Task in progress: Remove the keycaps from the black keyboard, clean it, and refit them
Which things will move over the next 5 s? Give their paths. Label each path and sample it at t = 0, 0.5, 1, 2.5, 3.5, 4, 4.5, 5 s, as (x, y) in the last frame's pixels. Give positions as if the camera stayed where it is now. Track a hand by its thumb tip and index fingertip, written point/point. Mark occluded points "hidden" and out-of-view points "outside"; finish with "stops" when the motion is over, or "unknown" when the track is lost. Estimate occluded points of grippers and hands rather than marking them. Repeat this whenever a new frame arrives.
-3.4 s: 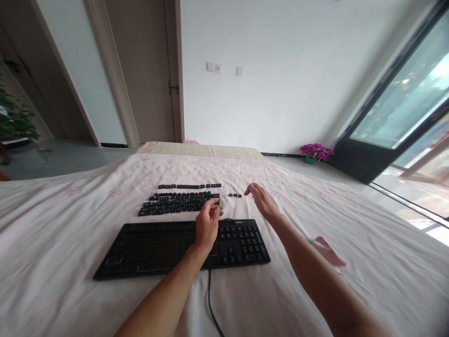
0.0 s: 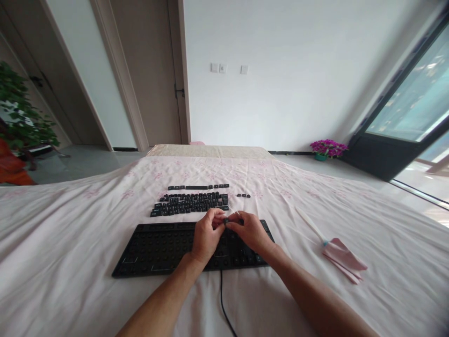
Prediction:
wire keycap puller: (236, 218) (237, 218) (236, 218) (234, 219) (250, 197) (249, 195) (256, 205) (247, 220)
black keycap: (226, 221) (227, 220) (227, 219) (226, 221) (243, 199) stops
right hand: (228, 224)/(228, 222) (230, 223)/(230, 222) (232, 219)/(229, 220) (229, 223)/(229, 220) (246, 200)/(245, 199) (243, 197)/(243, 197) (250, 197)/(244, 209) (241, 218)/(238, 223)

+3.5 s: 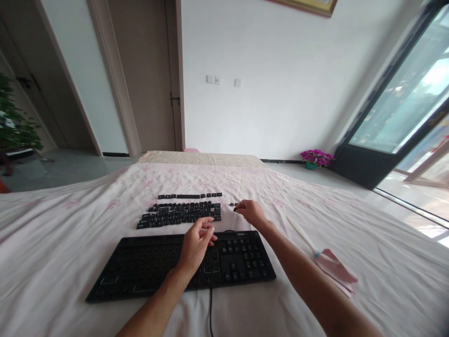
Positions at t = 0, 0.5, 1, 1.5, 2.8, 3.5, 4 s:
wire keycap puller: (243, 206) (241, 204) (248, 216) (239, 231) (236, 233) (238, 233) (243, 233)
left hand: (214, 227)/(213, 221) (215, 227)/(215, 223) (215, 230)/(216, 228) (215, 234)/(220, 232) (222, 243)/(227, 241) (231, 243)/(228, 246) (231, 246)/(232, 244)
right hand: (239, 210)/(237, 209) (236, 207)/(235, 206) (242, 207)/(236, 219) (233, 230)/(230, 234) (231, 230)/(228, 243) (230, 230)/(230, 246) (240, 227)/(234, 244)

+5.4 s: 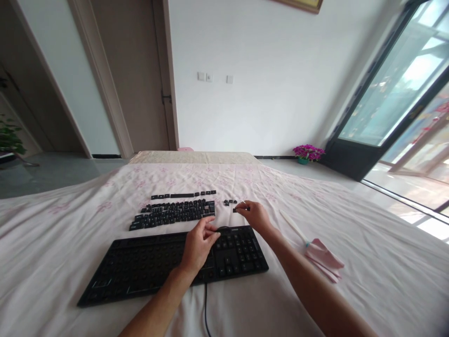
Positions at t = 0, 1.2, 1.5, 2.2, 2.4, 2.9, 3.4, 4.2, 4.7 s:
wire keycap puller: (244, 207) (245, 203) (236, 224) (225, 223) (229, 226) (236, 226) stops
left hand: (218, 232)/(215, 219) (218, 235)/(220, 227) (219, 239)/(222, 230) (219, 241)/(222, 235) (220, 240)/(223, 233) (231, 242)/(227, 240) (230, 238)/(227, 241) (227, 237)/(227, 228) (226, 237)/(223, 224)
right hand: (238, 210)/(236, 210) (241, 196)/(235, 208) (232, 224)/(226, 224) (220, 231)/(219, 236) (226, 227)/(224, 234) (230, 225)/(228, 236) (229, 227)/(228, 238) (234, 228)/(227, 234) (238, 224)/(227, 227)

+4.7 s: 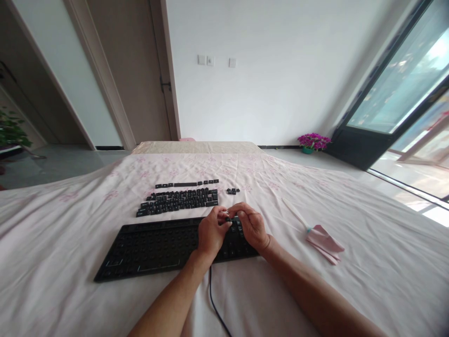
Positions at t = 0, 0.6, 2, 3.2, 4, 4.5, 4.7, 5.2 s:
wire keycap puller: (240, 215) (235, 214) (246, 197) (228, 224) (231, 227) (231, 213) (224, 218) (239, 193)
black keycap: (229, 219) (227, 216) (238, 195) stops
black keycap: hidden hidden hidden hidden hidden hidden (217, 222) (232, 197)
left hand: (229, 224)/(227, 212) (228, 223)/(224, 207) (214, 213)/(217, 211) (218, 234)/(219, 231) (224, 230)/(221, 232) (215, 228)/(215, 214) (214, 226)/(211, 210) (214, 225)/(214, 210)
right hand: (241, 211)/(231, 213) (231, 221)/(230, 219) (245, 193)/(240, 207) (221, 224)/(218, 231) (227, 224)/(224, 234) (229, 213)/(221, 213) (221, 219)/(221, 221) (236, 196)/(236, 197)

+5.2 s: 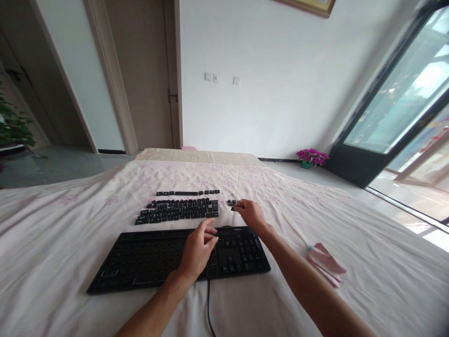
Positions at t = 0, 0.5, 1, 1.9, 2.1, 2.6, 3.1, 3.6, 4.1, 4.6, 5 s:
wire keycap puller: (239, 205) (237, 203) (240, 210) (233, 231) (233, 236) (238, 237) (239, 229) (231, 232) (232, 233) (245, 210) (244, 206)
left hand: (215, 238)/(215, 221) (214, 238)/(217, 224) (214, 239)/(219, 230) (222, 248)/(225, 243) (229, 246)/(225, 245) (233, 243)/(231, 245) (227, 250)/(230, 227) (226, 247)/(224, 217) (223, 242)/(221, 218) (222, 236)/(217, 215) (221, 237)/(219, 217)
right hand: (237, 208)/(236, 209) (233, 207)/(233, 207) (235, 208)/(228, 217) (227, 232)/(223, 241) (227, 234)/(222, 243) (238, 232)/(233, 246) (240, 228)/(231, 225) (233, 245)/(230, 245) (232, 240)/(234, 243) (241, 215)/(242, 217) (240, 209)/(241, 211)

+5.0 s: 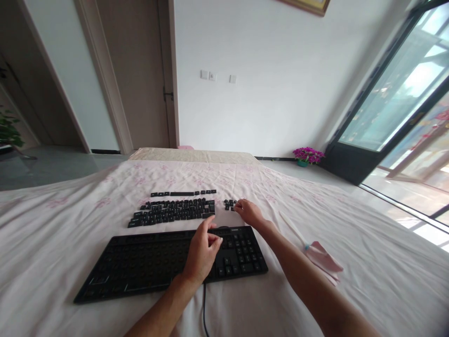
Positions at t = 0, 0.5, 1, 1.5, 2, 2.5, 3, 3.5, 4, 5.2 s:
wire keycap puller: (241, 206) (241, 205) (244, 225) (234, 230) (231, 237) (237, 234) (239, 241) (236, 228) (244, 219) (246, 223)
black keycap: hidden hidden hidden hidden hidden hidden hidden hidden (234, 224) (238, 215)
left hand: (217, 238)/(215, 217) (218, 239)/(218, 221) (221, 246)/(227, 234) (223, 247)/(227, 242) (226, 247)/(226, 246) (229, 248)/(228, 246) (234, 242)/(231, 245) (226, 241)/(223, 221) (226, 240)/(221, 220) (215, 247)/(219, 243)
right hand: (236, 209)/(238, 211) (237, 203)/(238, 209) (235, 233)/(232, 231) (227, 238)/(224, 241) (225, 242)/(222, 244) (229, 237)/(226, 241) (236, 240)/(231, 244) (236, 229)/(231, 228) (238, 223)/(238, 225) (243, 221)/(235, 232)

